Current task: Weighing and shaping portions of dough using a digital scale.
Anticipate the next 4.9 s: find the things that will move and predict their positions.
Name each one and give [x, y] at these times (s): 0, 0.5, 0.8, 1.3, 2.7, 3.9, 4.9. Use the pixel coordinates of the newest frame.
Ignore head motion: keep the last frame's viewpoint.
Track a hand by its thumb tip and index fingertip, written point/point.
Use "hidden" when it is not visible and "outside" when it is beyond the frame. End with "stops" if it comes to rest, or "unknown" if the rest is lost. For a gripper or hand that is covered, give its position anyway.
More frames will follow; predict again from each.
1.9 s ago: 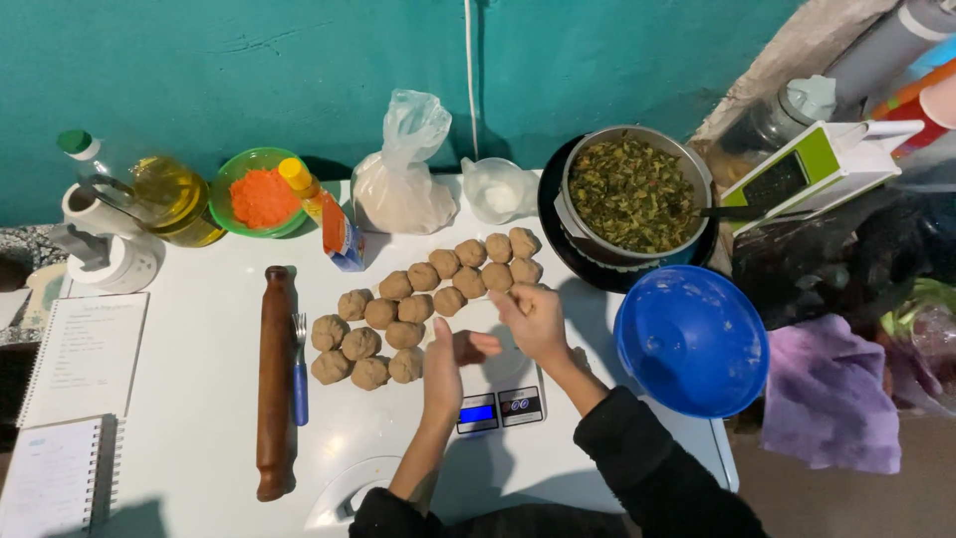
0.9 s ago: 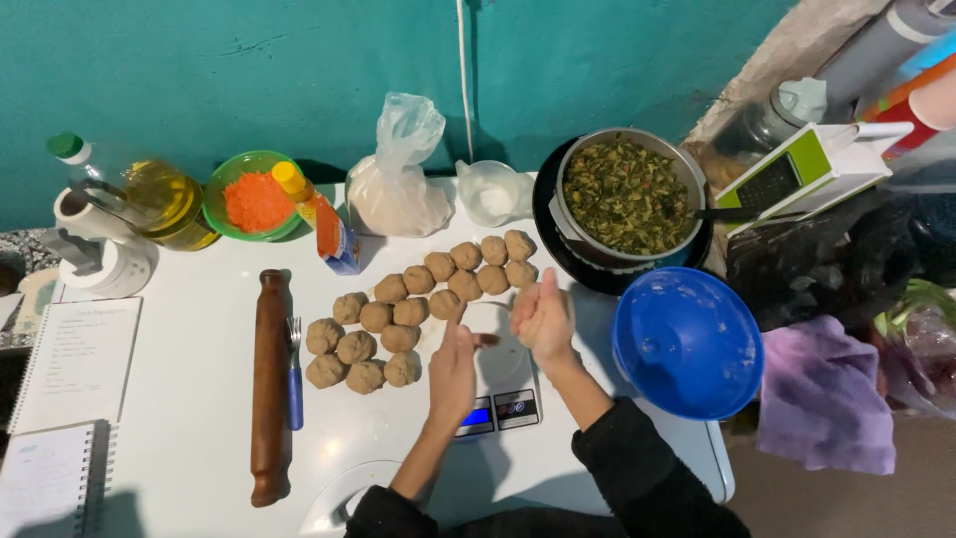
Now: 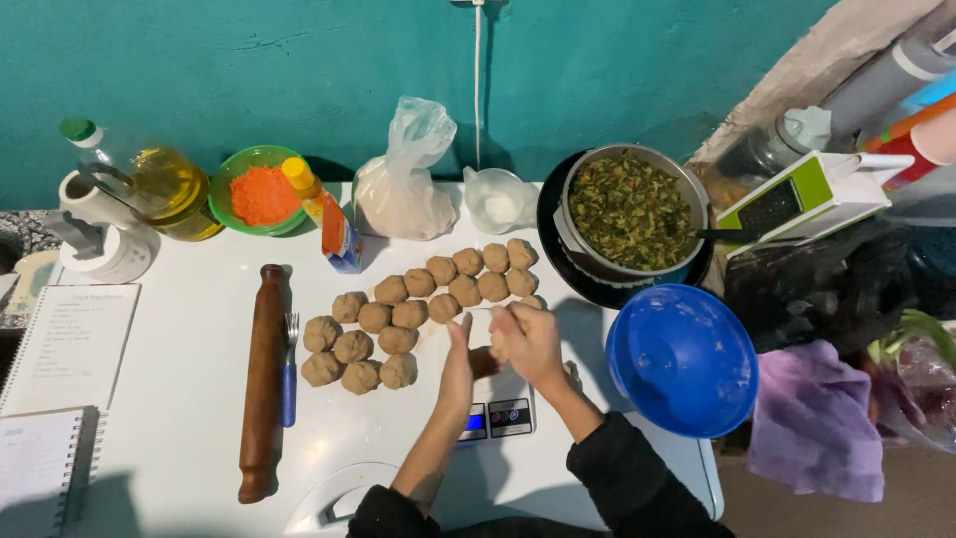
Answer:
brown dough ball: [505, 341] [466, 342] [485, 344] [481, 350] [338, 394] stops
brown dough portion: [572, 374] [572, 374] [572, 374] [572, 374] [553, 371] [486, 334] [486, 334]
left hand: [450, 327]/[472, 317] [459, 302]/[471, 329] [436, 316]/[498, 316] [485, 339]/[470, 308] [463, 395]/[446, 354] [444, 333]/[426, 308] [427, 365]/[409, 344]
right hand: [496, 311]/[496, 332] [516, 344]/[481, 345] [469, 323]/[483, 290] [553, 310]/[464, 322] [543, 387]/[564, 343] [570, 366]/[569, 353] [516, 365]/[520, 338]

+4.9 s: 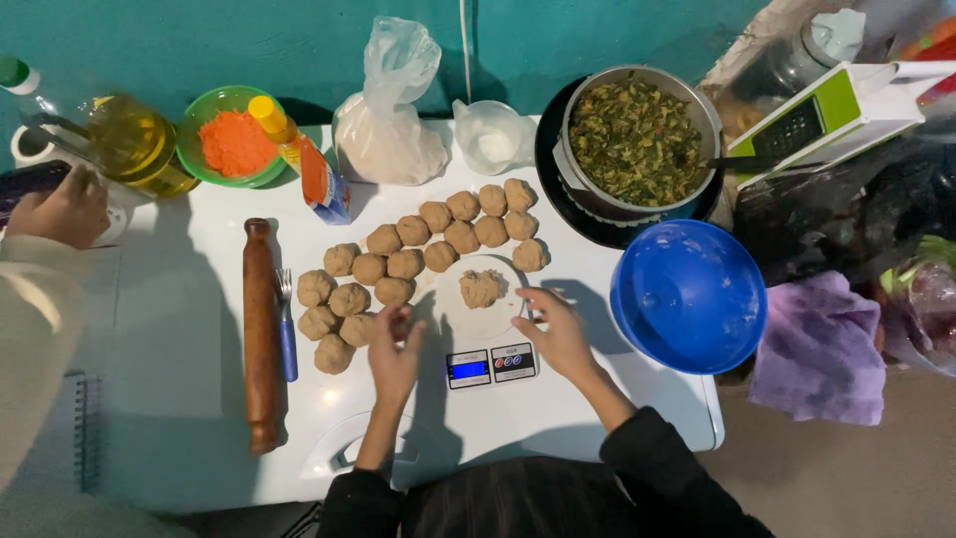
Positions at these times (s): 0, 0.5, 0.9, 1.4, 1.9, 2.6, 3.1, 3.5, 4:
small dough scrap: hidden hidden hidden [538, 273] [577, 323] [565, 334] [567, 326] stops
left hand: [422, 323]/[402, 302] [486, 301]/[481, 260] [484, 292]/[485, 271] [488, 292]/[479, 265] [405, 299]/[395, 274] [393, 311]/[397, 297] [407, 310]/[404, 291] [441, 297]/[448, 274] [466, 271]/[484, 299]
right hand: [514, 320]/[518, 291] [480, 298]/[483, 273] [491, 288]/[495, 274] [539, 268]/[533, 267] [570, 336]/[574, 313] [554, 339]/[554, 326] [486, 315]/[486, 281] [483, 286]/[478, 272] [489, 298]/[502, 270]

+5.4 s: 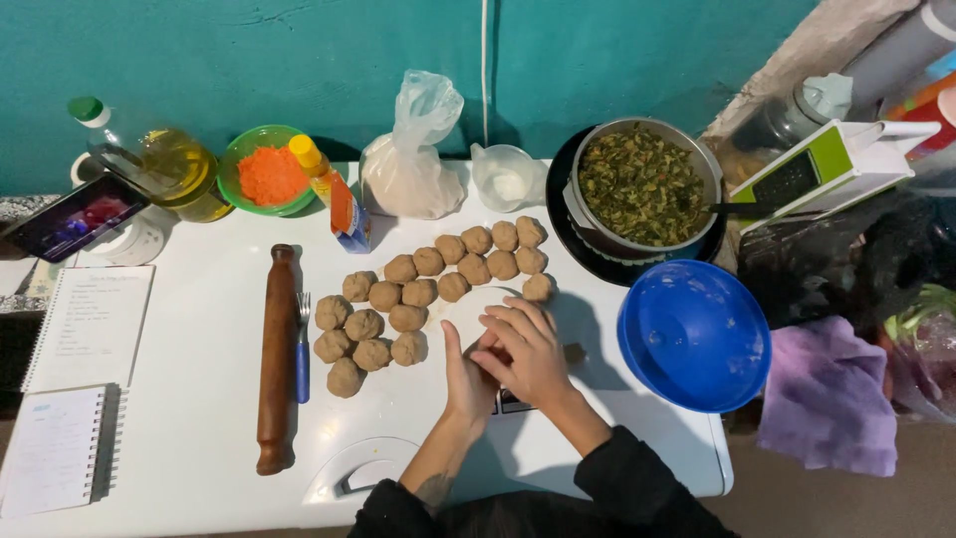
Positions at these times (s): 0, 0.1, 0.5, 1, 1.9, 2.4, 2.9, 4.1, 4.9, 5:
brown dough portion: [490, 359] [502, 354] [505, 371] [491, 360] [484, 379] [519, 343] [466, 392] [386, 382] stops
small dough scrap: [574, 354] [574, 354] [574, 354] [574, 354] [574, 354] [574, 354] [574, 354] [574, 341] [500, 361] [496, 365]
left hand: [438, 328]/[502, 322] [437, 331]/[509, 324] [520, 374]/[514, 340] [449, 323]/[500, 342] [511, 372]/[490, 361] [438, 329]/[507, 317] [482, 373]/[475, 369] [478, 383]/[480, 367] [509, 368]/[503, 345] [505, 369]/[498, 346]
right hand: [475, 354]/[486, 319] [485, 336]/[495, 331] [553, 300]/[469, 328] [480, 374]/[486, 325] [559, 358]/[475, 376] [489, 337]/[505, 329] [532, 356]/[461, 392] [556, 361]/[556, 348] [510, 363]/[507, 343] [506, 364]/[503, 350]

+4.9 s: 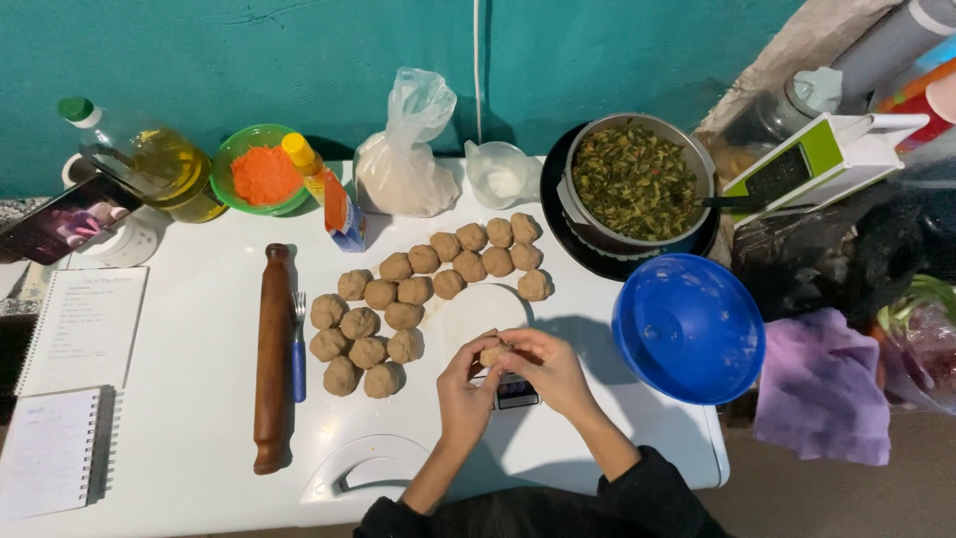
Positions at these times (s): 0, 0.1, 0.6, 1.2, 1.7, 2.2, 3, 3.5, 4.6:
small dough scrap: [493, 356] [489, 359] [468, 356] [486, 357] [489, 358] [469, 354] [465, 333] [458, 346] [462, 341]
left hand: [502, 362]/[495, 340] [498, 363]/[491, 341] [470, 352]/[467, 342] [469, 353]/[483, 344] [475, 360]/[484, 354] [461, 351]/[466, 350] [455, 342]/[462, 334] [452, 342]/[455, 340] [460, 342]/[463, 336]
right hand: [504, 358]/[500, 338] [499, 359]/[496, 345] [542, 319]/[538, 313] [537, 301]/[533, 295] [487, 370]/[473, 342] [533, 268]/[533, 255] [460, 340]/[458, 326] [480, 267]/[482, 262] [467, 347]/[461, 334]

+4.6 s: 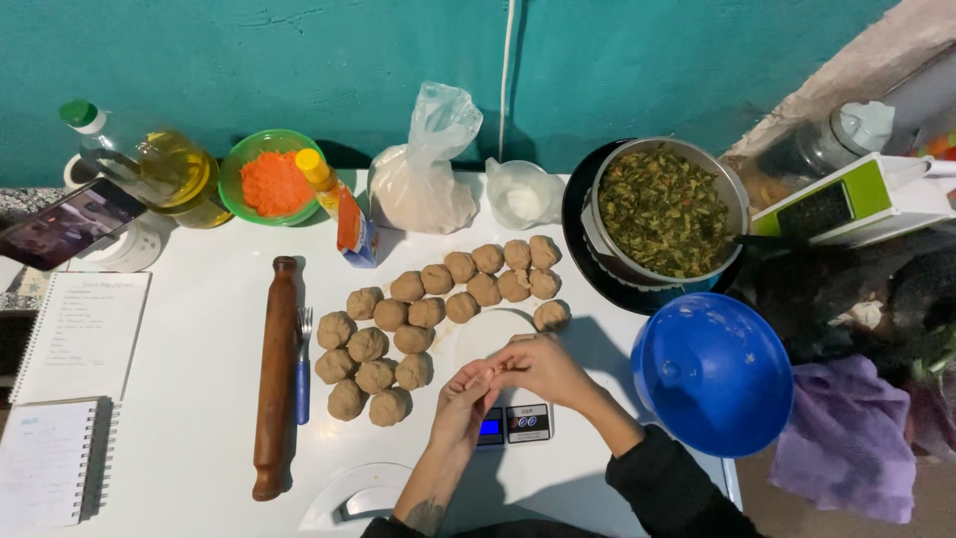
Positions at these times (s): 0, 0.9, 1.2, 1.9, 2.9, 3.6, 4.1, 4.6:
left hand: [485, 369]/[488, 363] [479, 370]/[478, 360] [483, 375]/[489, 373] [491, 374]/[495, 369] [414, 327]/[411, 316] [431, 343]/[419, 326] [367, 352]/[361, 345] [385, 368]/[378, 342]
right hand: [497, 381]/[490, 366] [509, 282]/[505, 276] [496, 379]/[486, 368] [546, 251]/[546, 247] [530, 342]/[527, 333] [499, 378]/[491, 366] [486, 405]/[477, 402] [553, 316]/[569, 303]

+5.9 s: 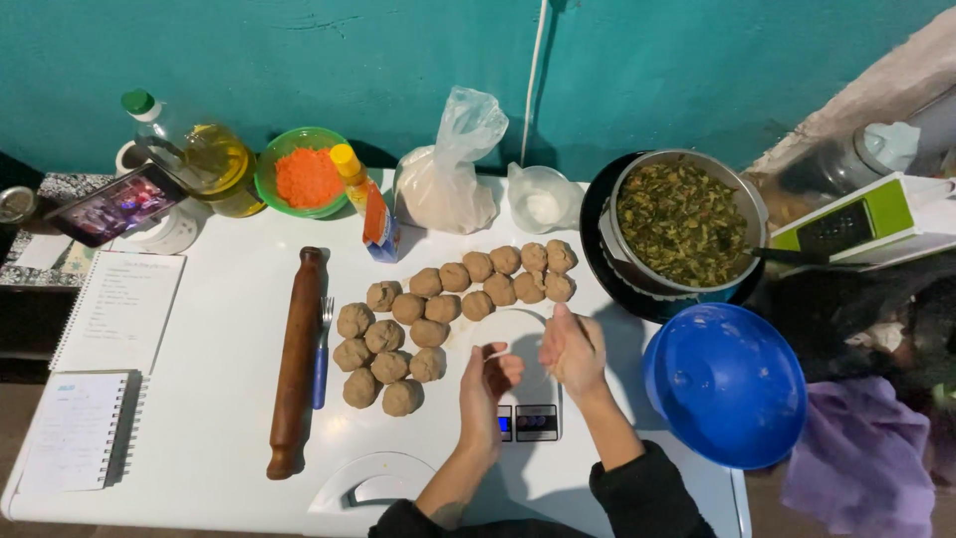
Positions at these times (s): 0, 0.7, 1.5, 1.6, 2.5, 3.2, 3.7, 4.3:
brown dough ball: [559, 347] [510, 348] [589, 310] [589, 310] [589, 310] [589, 310] [589, 310] hidden
brown dough ball: [559, 285] [559, 285] [559, 285] [563, 281] [496, 346] [549, 404] [519, 368] [578, 284]
left hand: [476, 351]/[511, 353] [454, 313]/[501, 330] [412, 353]/[434, 349] [429, 356]/[449, 353] [482, 311]/[496, 336] [573, 418]/[566, 371] [472, 339]/[525, 351] [485, 376]/[515, 376]
right hand: [555, 315]/[550, 351] [501, 372]/[516, 316] [564, 294]/[586, 272] [553, 286]/[570, 271] [518, 374]/[539, 326] [628, 334]/[512, 340] [524, 395]/[540, 337] [563, 281]/[577, 259]

